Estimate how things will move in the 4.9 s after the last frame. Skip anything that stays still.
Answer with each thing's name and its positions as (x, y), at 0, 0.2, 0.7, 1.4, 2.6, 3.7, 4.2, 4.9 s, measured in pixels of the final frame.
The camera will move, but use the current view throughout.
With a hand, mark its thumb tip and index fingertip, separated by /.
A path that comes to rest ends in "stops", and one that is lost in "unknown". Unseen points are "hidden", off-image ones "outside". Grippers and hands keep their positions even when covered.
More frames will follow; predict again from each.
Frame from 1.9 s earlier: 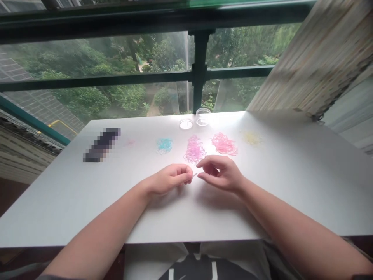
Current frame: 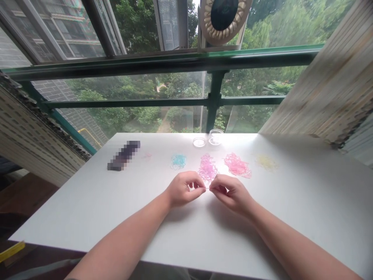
left hand: (203, 189)/(204, 191) (199, 184)/(199, 187) (200, 184)/(200, 186) (203, 186)/(202, 185) (148, 149)/(151, 148) (168, 162)/(169, 159) (196, 179)/(197, 182) (197, 179)/(198, 178)
right hand: (215, 190)/(213, 194) (217, 186)/(216, 191) (217, 185)/(216, 189) (213, 186)/(212, 187) (219, 178)/(217, 179) (218, 186)/(215, 188) (218, 185)/(217, 187) (215, 185)/(213, 183)

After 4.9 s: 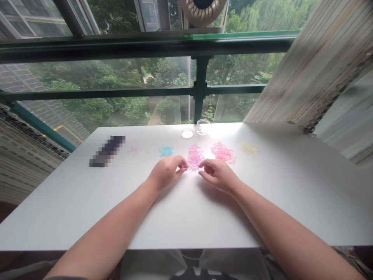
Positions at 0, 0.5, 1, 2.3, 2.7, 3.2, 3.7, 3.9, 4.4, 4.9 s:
left hand: (185, 169)/(185, 168) (190, 172)/(190, 170) (145, 148)/(145, 143) (129, 150)/(131, 150) (137, 143)/(138, 142) (188, 169)/(185, 169) (192, 174)/(191, 174) (193, 174)/(192, 175) (191, 177)/(190, 172) (190, 174)/(189, 175)
right hand: (202, 173)/(200, 171) (200, 174)/(198, 176) (204, 165)/(201, 168) (209, 169)/(205, 170) (207, 171)/(203, 172) (199, 174)/(195, 168) stops

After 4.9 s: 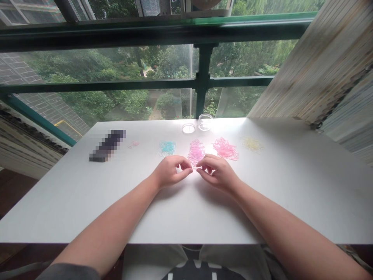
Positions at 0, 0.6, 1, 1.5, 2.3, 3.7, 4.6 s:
left hand: (191, 170)/(190, 171) (183, 163)/(183, 163) (175, 157)/(175, 158) (169, 153)/(169, 156) (123, 139)/(128, 136) (133, 144)/(135, 144) (190, 167)/(191, 161)
right hand: (200, 170)/(198, 170) (208, 163)/(205, 164) (207, 163)/(204, 164) (214, 164)/(207, 161) (211, 168)/(205, 169) (209, 171)/(204, 173) (201, 171)/(195, 161)

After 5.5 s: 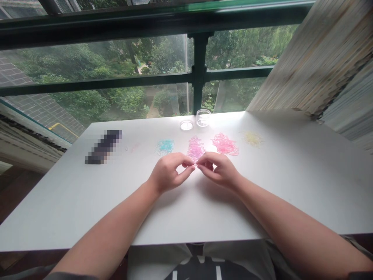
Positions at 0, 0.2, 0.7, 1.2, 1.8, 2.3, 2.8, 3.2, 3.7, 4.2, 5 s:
left hand: (193, 169)/(193, 167) (194, 171)/(195, 168) (190, 168)/(191, 168) (189, 169)/(191, 170) (168, 155)/(170, 155) (161, 151)/(162, 150) (155, 147)/(155, 147) (152, 146)/(152, 145) (153, 146)/(153, 146) (150, 145)/(149, 144) (121, 145)/(122, 142)
right hand: (201, 168)/(199, 169) (201, 167)/(199, 168) (201, 169)/(199, 161) (201, 169)/(201, 170) (218, 153)/(216, 155) (230, 149)/(227, 150) (246, 140)/(236, 137) (220, 153)/(213, 151) (218, 153)/(214, 156) (233, 146)/(227, 147) (257, 126)/(249, 131)

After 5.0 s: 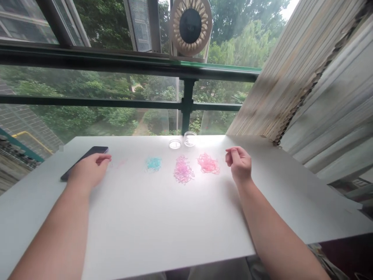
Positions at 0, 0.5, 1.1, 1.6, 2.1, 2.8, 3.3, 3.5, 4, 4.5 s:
left hand: (109, 162)/(109, 159) (112, 166)/(110, 163) (97, 160)/(105, 154) (114, 169)/(114, 163) (115, 168)/(116, 168) (174, 178)/(175, 181) (180, 181)/(179, 184) (180, 181)/(179, 184) (179, 181)/(179, 184) (177, 180)/(176, 183)
right hand: (233, 150)/(228, 153) (247, 147)/(242, 150) (232, 156)/(237, 169) (219, 162)/(225, 175) (215, 163)/(221, 176) (189, 183)/(189, 179) (187, 185)/(185, 181) (187, 185)/(185, 183) (188, 184)/(186, 185) (190, 180)/(189, 183)

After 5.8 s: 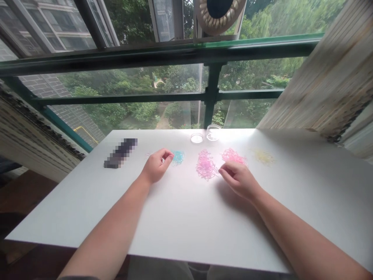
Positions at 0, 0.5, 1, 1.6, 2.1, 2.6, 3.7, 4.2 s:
small pink rubber band: hidden hidden hidden hidden (179, 159) (205, 181) stops
left hand: (173, 158)/(173, 159) (142, 153)/(146, 151) (148, 156)/(148, 156) (148, 153)/(148, 154) (177, 159)/(176, 158) (200, 181)/(201, 180) stops
right hand: (221, 171)/(221, 177) (219, 175)/(221, 181) (218, 176)/(220, 182) (218, 176)/(220, 182) (213, 179)/(213, 181) (208, 182)/(208, 181) (210, 184)/(210, 184) (210, 183)/(209, 184)

